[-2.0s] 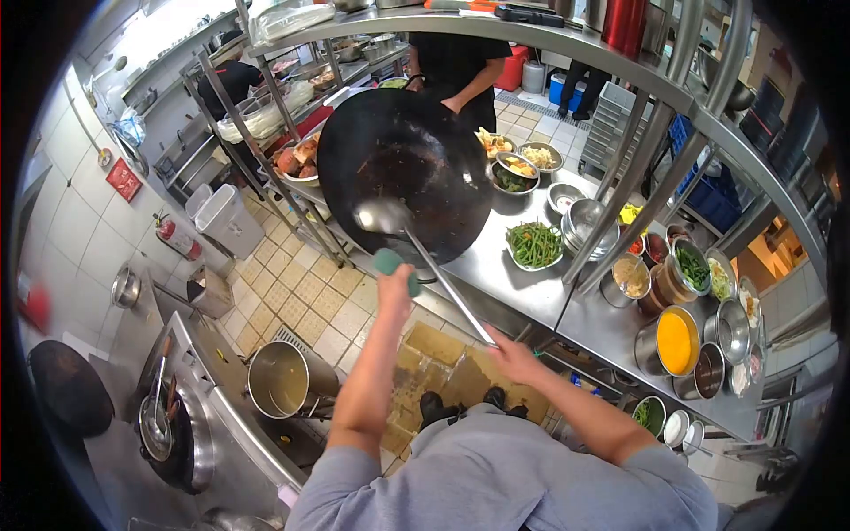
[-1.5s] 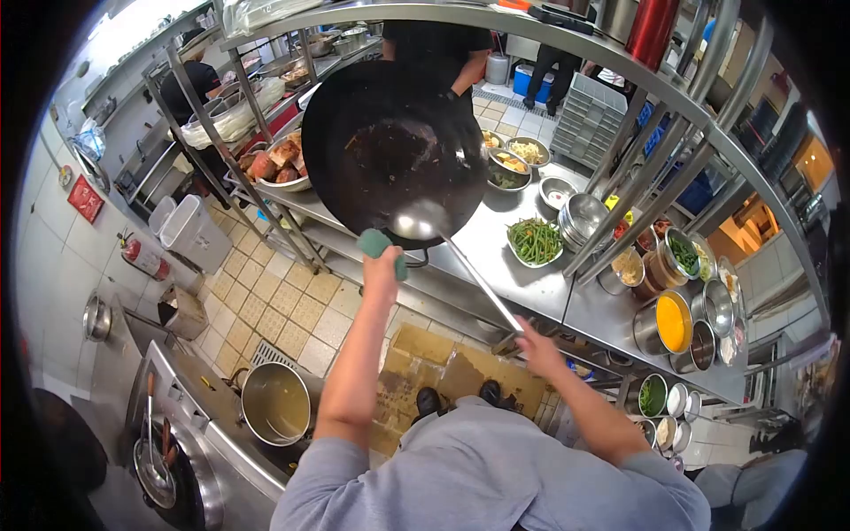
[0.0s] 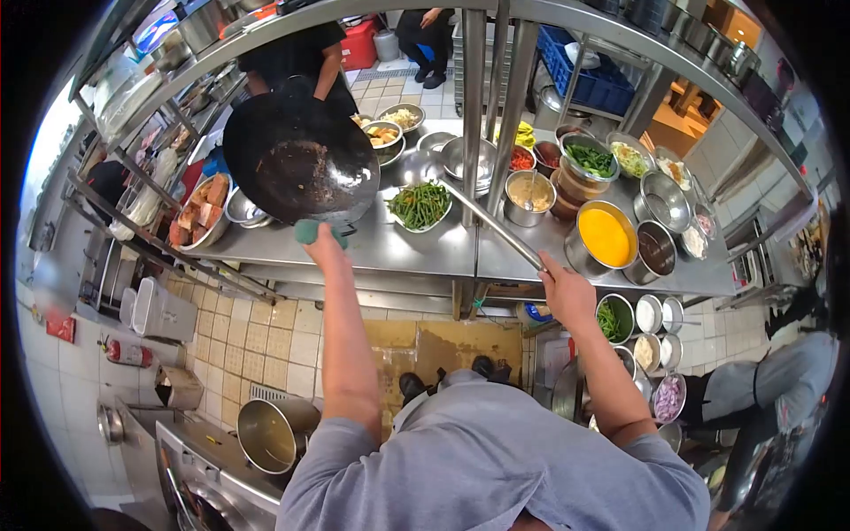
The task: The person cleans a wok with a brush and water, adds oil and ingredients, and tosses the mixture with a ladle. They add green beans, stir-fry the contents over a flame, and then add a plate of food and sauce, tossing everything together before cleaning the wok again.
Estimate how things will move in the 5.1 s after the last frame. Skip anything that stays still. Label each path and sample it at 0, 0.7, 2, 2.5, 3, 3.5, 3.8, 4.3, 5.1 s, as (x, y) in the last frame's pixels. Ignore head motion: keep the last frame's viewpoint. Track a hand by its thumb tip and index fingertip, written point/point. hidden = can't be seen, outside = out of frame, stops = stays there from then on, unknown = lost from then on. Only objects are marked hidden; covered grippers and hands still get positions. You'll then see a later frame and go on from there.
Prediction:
black wok: (301, 159) (267, 529) outside outside outside outside outside outside outside
long steel ladle with wooden grip: (478, 212) (341, 315) hidden outside outside outside outside outside outside
green cloth: (315, 232) outside outside (525, 525) (529, 510) (527, 485) outside outside (515, 526)
left hand: (324, 225)/(313, 222) outside outside (498, 422)/(502, 416) (519, 514)/(525, 509) (518, 483)/(528, 479) outside outside outside/(506, 524)
right hand: (542, 277)/(544, 253) (446, 355)/(432, 331) outside outside outside outside outside outside outside

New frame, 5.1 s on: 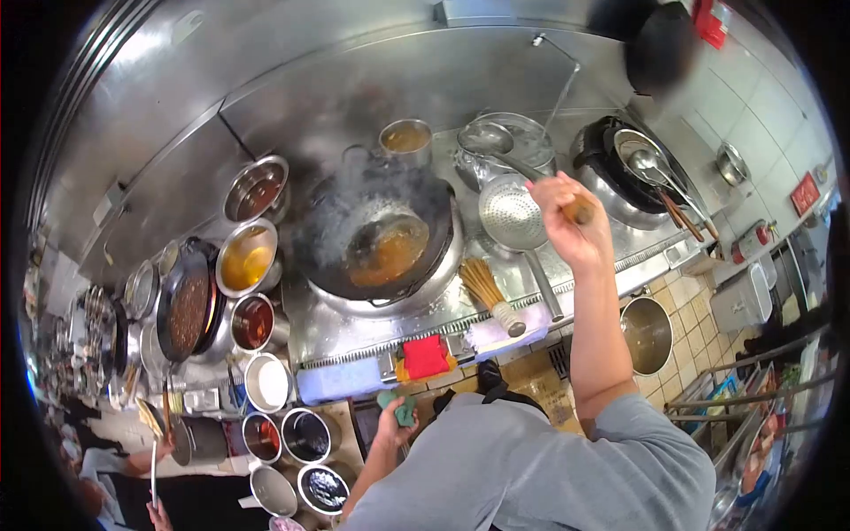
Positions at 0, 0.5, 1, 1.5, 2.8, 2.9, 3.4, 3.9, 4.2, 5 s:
black wok: (375, 232) (375, 232) (361, 233) (350, 243) (344, 247) (346, 243) (358, 236) (382, 218) (345, 254) (360, 230)
long steel ladle with wooden grip: (525, 169) (498, 231) (543, 267) (539, 274) stops
green cloth: (397, 406) (360, 355) (374, 310) (369, 298) (351, 304) (353, 303) (330, 308) (325, 299) (297, 341) (358, 307)
bamboo wok brush: (490, 295) (490, 295) (490, 295) (449, 252) (332, 224) (324, 258) (428, 178) (370, 271) (362, 257) (311, 245)
left hand: (398, 400)/(407, 404) (356, 342)/(371, 344) (369, 289)/(382, 299) (380, 288)/(383, 288) (366, 295)/(371, 296) (368, 295)/(371, 295) (350, 310)/(342, 309) (337, 305)/(305, 288) (317, 341)/(301, 332) (364, 294)/(365, 298)
right hand: (565, 176)/(567, 183) (546, 310)/(542, 285) (559, 319)/(564, 297) (487, 287)/(485, 255) (364, 226)/(362, 215) (368, 255)/(363, 240) (479, 204)/(480, 183) (418, 311)/(418, 279) (431, 281)/(415, 249) (368, 266)/(366, 248)

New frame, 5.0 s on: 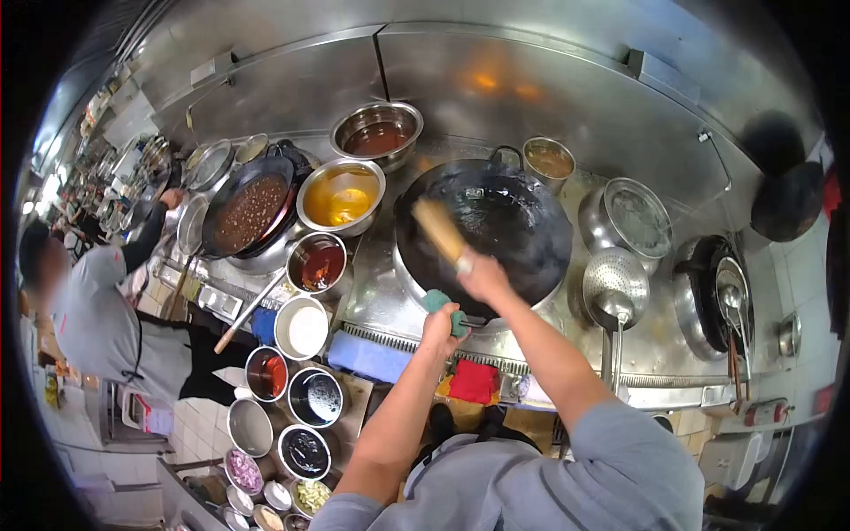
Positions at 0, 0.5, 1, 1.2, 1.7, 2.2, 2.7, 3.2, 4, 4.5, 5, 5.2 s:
long steel ladle with wooden grip: (618, 352) (618, 352) (618, 352) (618, 352) (618, 352) (621, 365) (572, 253) (378, 234) (568, 303) (487, 277) (344, 313) (345, 313)
green cloth: (444, 311) (451, 310) (450, 309) (452, 309) (488, 378) (471, 381) stops
bamboo wok brush: (445, 236) (443, 250) (467, 285) (610, 180) (564, 344) stops
left hand: (457, 301)/(454, 304) (463, 304)/(463, 307) (464, 304)/(462, 305) (460, 300)/(462, 304) (484, 395)/(475, 361) (498, 332)/(490, 323) (467, 369)/(464, 359) (402, 483)/(399, 487) (488, 329)/(480, 324) (465, 382)/(461, 369) (398, 474)/(395, 474) (396, 481)/(395, 478)
right hand: (473, 274)/(477, 255) (483, 280)/(483, 264) (513, 307)/(505, 281) (615, 221)/(620, 204) (576, 379)/(581, 354) (614, 413)/(618, 407) (573, 346)/(578, 318) (397, 270)/(397, 265) (565, 359)/(568, 351) (512, 361)/(516, 327) (377, 355)/(379, 327) (375, 352)/(379, 328)

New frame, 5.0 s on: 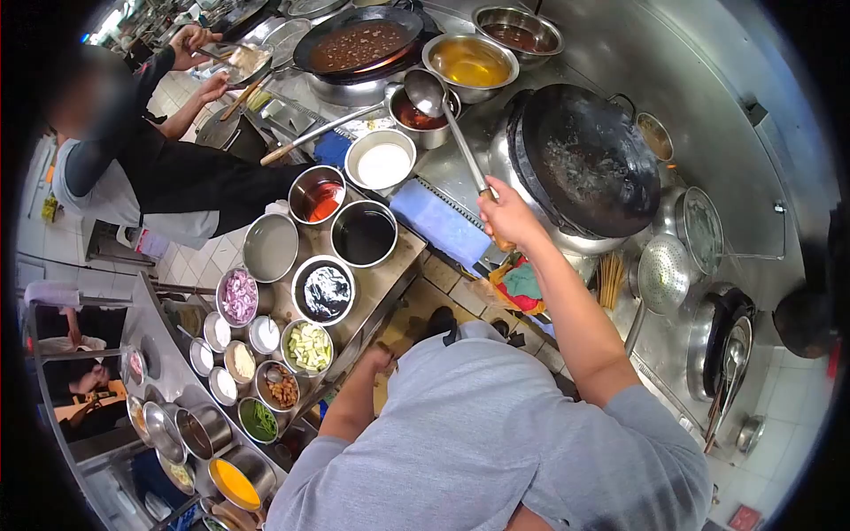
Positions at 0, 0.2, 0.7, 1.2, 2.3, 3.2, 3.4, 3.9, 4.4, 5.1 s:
black wok: (590, 159) (590, 159) (590, 159) (590, 159) (590, 159) (613, 172) (617, 175) (439, 217) stops
long steel ladle with wooden grip: (461, 149) (460, 151) (472, 143) (463, 153) (531, 151) (631, 229) (630, 228) (614, 226) (611, 233) (611, 233)
left hand: (392, 356)/(388, 355) (387, 364)/(386, 360) (408, 322)/(404, 320) (396, 330)/(394, 332) (408, 314)/(409, 314) (582, 228)/(574, 228) (579, 235)/(577, 227) (473, 372)/(466, 358) (401, 508)/(399, 502) outside
right hand: (479, 202)/(485, 180) (478, 198)/(482, 181) (490, 209)/(499, 186) (473, 198)/(476, 181) (569, 202)/(546, 192) (621, 278)/(617, 272) (611, 275)/(618, 261) (626, 277)/(631, 252) (439, 370)/(413, 359) (366, 475)/(353, 467)

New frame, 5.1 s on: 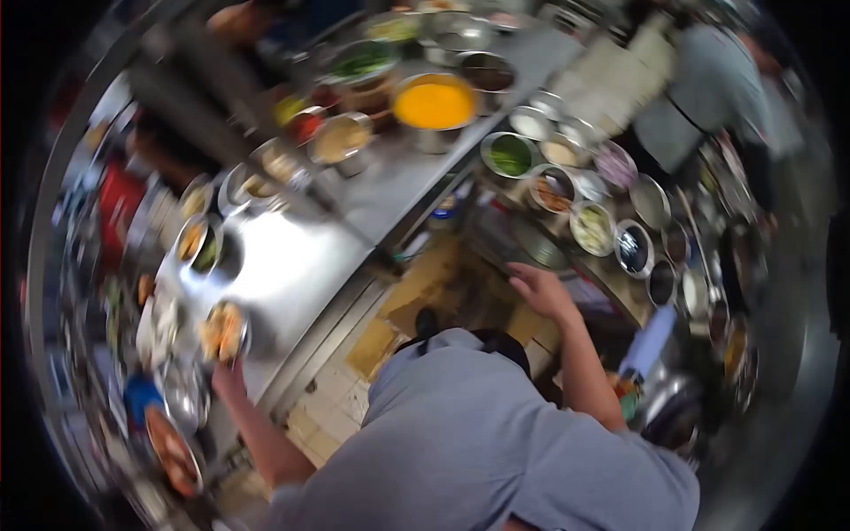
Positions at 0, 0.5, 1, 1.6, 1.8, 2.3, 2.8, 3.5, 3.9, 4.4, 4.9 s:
shallow steel ingredient bowl: (223, 333) (310, 273) (496, 228) (502, 201) (511, 203) (528, 179) (540, 180) (531, 175) (587, 187) (645, 301) (711, 429)
handful of pale green scallion pieces: hidden hidden hidden hidden hidden hidden (594, 219) (598, 229) (588, 203) hidden hidden
left hand: (228, 357)/(225, 353) (291, 311)/(292, 308) (448, 257)/(448, 255) (460, 227)/(461, 228) (469, 228)/(469, 230) (484, 204)/(484, 206) (491, 205)/(493, 206) (486, 200)/(487, 202) (540, 193)/(537, 195) (606, 266)/(608, 267) (706, 400)/(704, 397)
right hand: (517, 281)/(516, 265) (582, 202)/(584, 204) (591, 176)/(581, 180) (591, 193)/(579, 193) (591, 198)/(578, 197) (613, 191)/(598, 189) (595, 215)/(591, 210) (605, 224)/(604, 219) (615, 209)/(613, 203) (634, 465)/(641, 477) (632, 482)/(630, 481)

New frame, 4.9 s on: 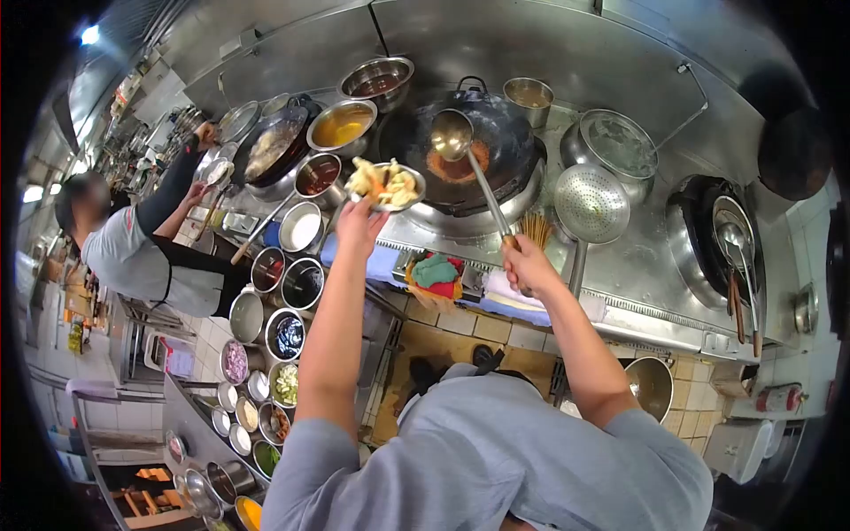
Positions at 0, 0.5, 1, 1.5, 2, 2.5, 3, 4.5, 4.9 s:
long steel ladle with wooden grip: (483, 186) (494, 166) (507, 163) (531, 176) (530, 101) (531, 96) hidden (680, 118) (568, 114)
shallow steel ingredient bowl: (385, 186) (449, 146) (438, 115) (465, 124) (384, 129) hidden hidden hidden hidden
left hand: (368, 197)/(367, 197) (436, 150)/(431, 151) (434, 133)/(427, 133) (443, 145)/(443, 140) (381, 153)/(375, 156) (337, 469)/(329, 464) unknown
right hand: (501, 248)/(503, 247) (491, 230)/(493, 227) (520, 253)/(532, 230) (552, 270)/(558, 241) (548, 184)/(557, 160) (537, 107)/(539, 108) unknown

